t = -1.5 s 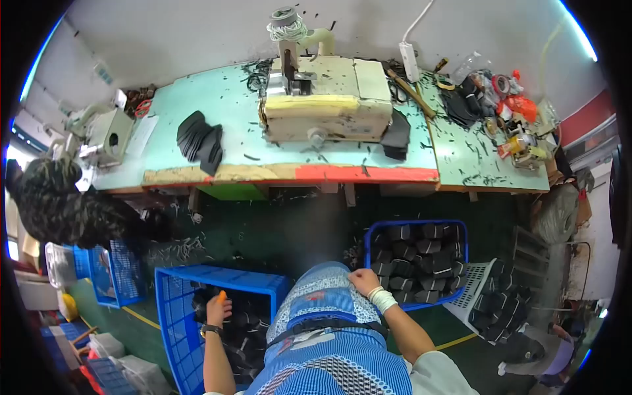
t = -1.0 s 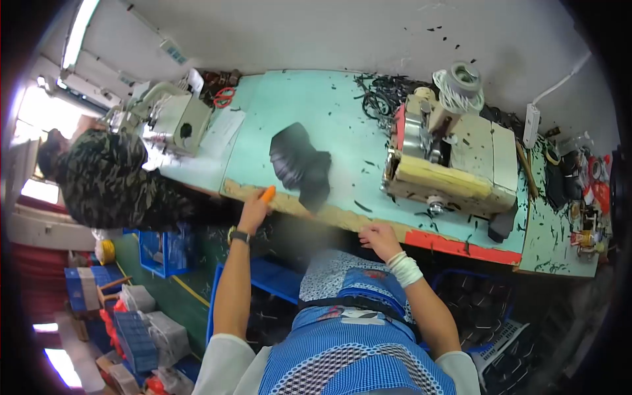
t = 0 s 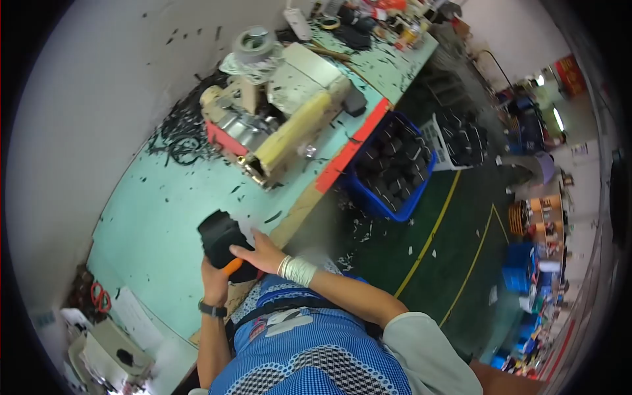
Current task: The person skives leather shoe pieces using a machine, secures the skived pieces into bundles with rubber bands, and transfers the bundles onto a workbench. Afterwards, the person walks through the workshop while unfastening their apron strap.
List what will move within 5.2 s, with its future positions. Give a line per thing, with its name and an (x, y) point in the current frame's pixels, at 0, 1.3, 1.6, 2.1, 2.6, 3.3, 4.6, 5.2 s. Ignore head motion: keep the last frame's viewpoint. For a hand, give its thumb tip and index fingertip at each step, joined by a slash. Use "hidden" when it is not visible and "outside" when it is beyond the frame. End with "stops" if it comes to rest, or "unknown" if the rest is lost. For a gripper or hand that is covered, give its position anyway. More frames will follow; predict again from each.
stack of black leather pieces: (226, 243) (347, 226) (319, 191) (318, 189) (332, 197) (286, 186) (284, 177) (284, 172)
left hand: (239, 259)/(227, 241) (368, 200)/(362, 181) (317, 146)/(310, 129) (310, 171)/(324, 157) (319, 180)/(310, 138) (276, 163)/(277, 163) (258, 157)/(252, 152) (253, 158)/(248, 148)
right hand: (234, 248)/(253, 229) (362, 189)/(330, 197) (349, 176)/(325, 169) (323, 161)/(305, 152) (351, 173)/(337, 152) (310, 162)/(298, 168) (301, 154)/(293, 158) (304, 143)/(297, 144)

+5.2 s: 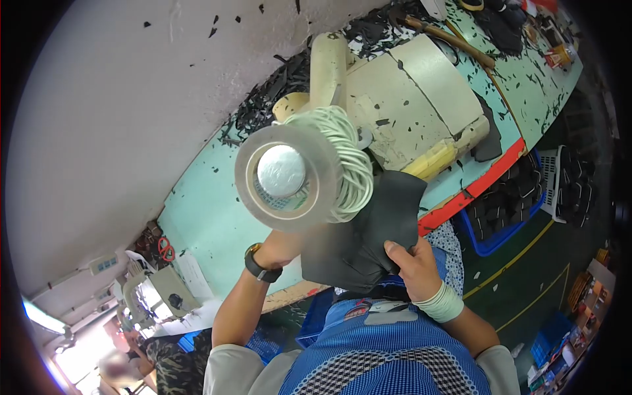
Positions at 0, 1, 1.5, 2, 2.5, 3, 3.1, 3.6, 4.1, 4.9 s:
stack of black leather pieces: (363, 234) (367, 226) (376, 225) (370, 232) (371, 230) (374, 230) (377, 227) (377, 230) (380, 231) (387, 223)
left hand: (325, 226)/(325, 201) (314, 234)/(325, 210) (330, 219)/(330, 220) (325, 223)/(320, 189) (323, 225)/(322, 199) (319, 226)/(325, 209) (318, 230)/(324, 208) (325, 233)/(329, 232) (326, 243)/(333, 227) (331, 233)/(338, 230)
right hand: (387, 243)/(380, 235) (387, 246)/(389, 224) (388, 244)/(385, 230) (392, 249)/(389, 234) (395, 248)/(393, 232) (398, 249)/(406, 218) (398, 247)/(411, 218) (398, 251)/(410, 217) (400, 250)/(412, 216) (404, 248)/(418, 214)

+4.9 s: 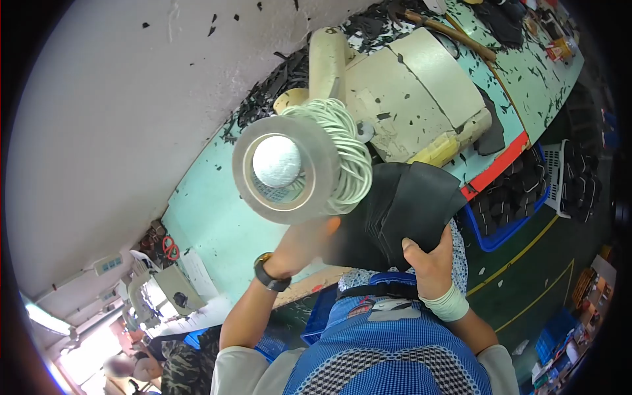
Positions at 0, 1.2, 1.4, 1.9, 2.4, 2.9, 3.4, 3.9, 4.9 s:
stack of black leather pieces: (390, 217) (416, 276) (395, 276) (362, 314) (354, 276) (358, 253) (369, 250) (354, 252) (361, 252)
left hand: (334, 228)/(341, 225) (411, 298)/(432, 260) (410, 295)/(414, 240) (322, 323)/(351, 275) (306, 294)/(338, 242) (330, 227)/(342, 217) (335, 216)/(347, 207) (319, 209)/(334, 222) (306, 225)/(324, 211)
right hand: (407, 242)/(421, 208) (416, 282)/(428, 227) (442, 261)/(454, 236) (386, 309)/(358, 274) (397, 284)/(371, 265) (389, 238)/(385, 233) (403, 226)/(392, 215) (401, 226)/(391, 201) (406, 212)/(397, 194)

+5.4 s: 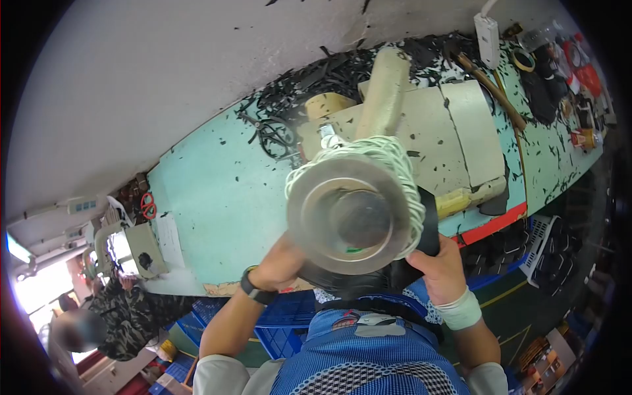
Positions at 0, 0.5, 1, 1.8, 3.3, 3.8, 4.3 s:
stack of black leather pieces: (370, 278) (362, 276) (366, 283) (363, 278) (397, 244) (395, 244) (388, 256)
left hand: (318, 255)/(326, 211) (328, 245)/(336, 236) (325, 257)/(325, 214) (324, 250)/(341, 232) (334, 237)/(343, 242) (334, 241)/(344, 232) (333, 235)/(341, 239)
right hand: (410, 255)/(407, 234) (408, 251)/(405, 235) (412, 250)/(411, 231) (412, 251)/(416, 226) (419, 256)/(426, 235) (416, 260)/(425, 231) (411, 258)/(420, 227)

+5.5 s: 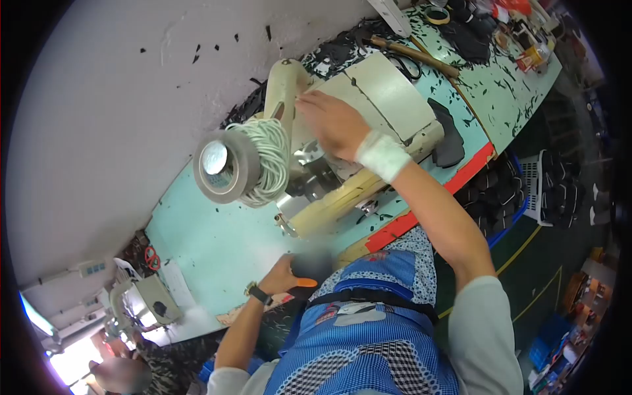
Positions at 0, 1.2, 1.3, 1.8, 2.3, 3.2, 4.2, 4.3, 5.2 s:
stack of black leather pieces: (312, 269) (284, 243) (283, 243) (322, 257) (309, 274) hidden (260, 263) (267, 266) (336, 290)
black leather piece: hidden hidden hidden (368, 123) (385, 127) (385, 127) hidden hidden hidden
black leather piece: hidden hidden hidden hidden hidden hidden (380, 194) (379, 185) (365, 114)
left hand: (313, 288)/(310, 262) (273, 219)/(275, 190) (274, 219)/(275, 190) (308, 271)/(296, 250) (285, 266)/(292, 261) (249, 211)/(263, 200) (221, 220)/(232, 208) (229, 217)/(238, 204) (282, 261)/(302, 255)
right hand: (313, 125)/(301, 110) (356, 161)/(348, 147) (356, 157)/(348, 144) (382, 147)/(375, 141) (418, 220)/(417, 217) (357, 161)/(345, 143) (366, 198)/(356, 189) (343, 192)/(336, 185) (375, 146)/(367, 124)

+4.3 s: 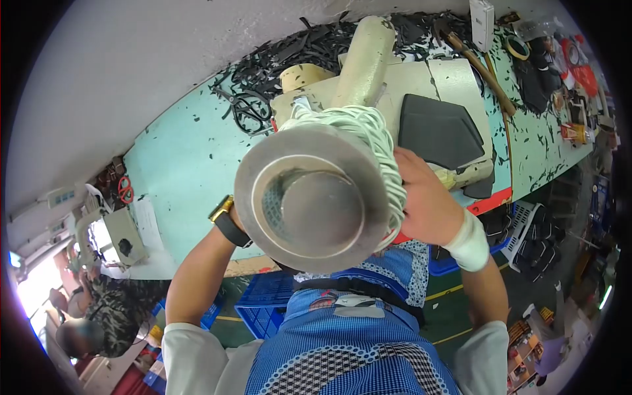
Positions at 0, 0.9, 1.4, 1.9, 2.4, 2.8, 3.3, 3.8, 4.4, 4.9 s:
stack of black leather pieces: (265, 251) (332, 290) (305, 251) hidden hidden hidden hidden (333, 262) (338, 244) (305, 261)
black leather piece: (423, 209) (437, 124) (437, 122) (443, 124) (443, 124) hidden hidden hidden hidden hidden
black leather piece: hidden hidden hidden (412, 213) (431, 159) (443, 113) (445, 122) stops
left hand: (232, 182)/(245, 166) (283, 246)/(302, 241) (246, 173)/(263, 160) (222, 194)/(233, 178) (232, 188)/(246, 165) (235, 178)/(251, 174) (275, 248)/(289, 232) (314, 281)/(311, 264) (318, 237)/(320, 218) (284, 218)/(288, 166)
right hand: (388, 207)/(384, 197) (438, 167)/(445, 145) (446, 158)/(457, 126) (405, 222)/(402, 217) (405, 214)/(397, 199) (450, 151)/(453, 131) (439, 191)/(438, 178) (362, 262)/(366, 242) (394, 239)/(385, 227) (388, 193)/(385, 179)

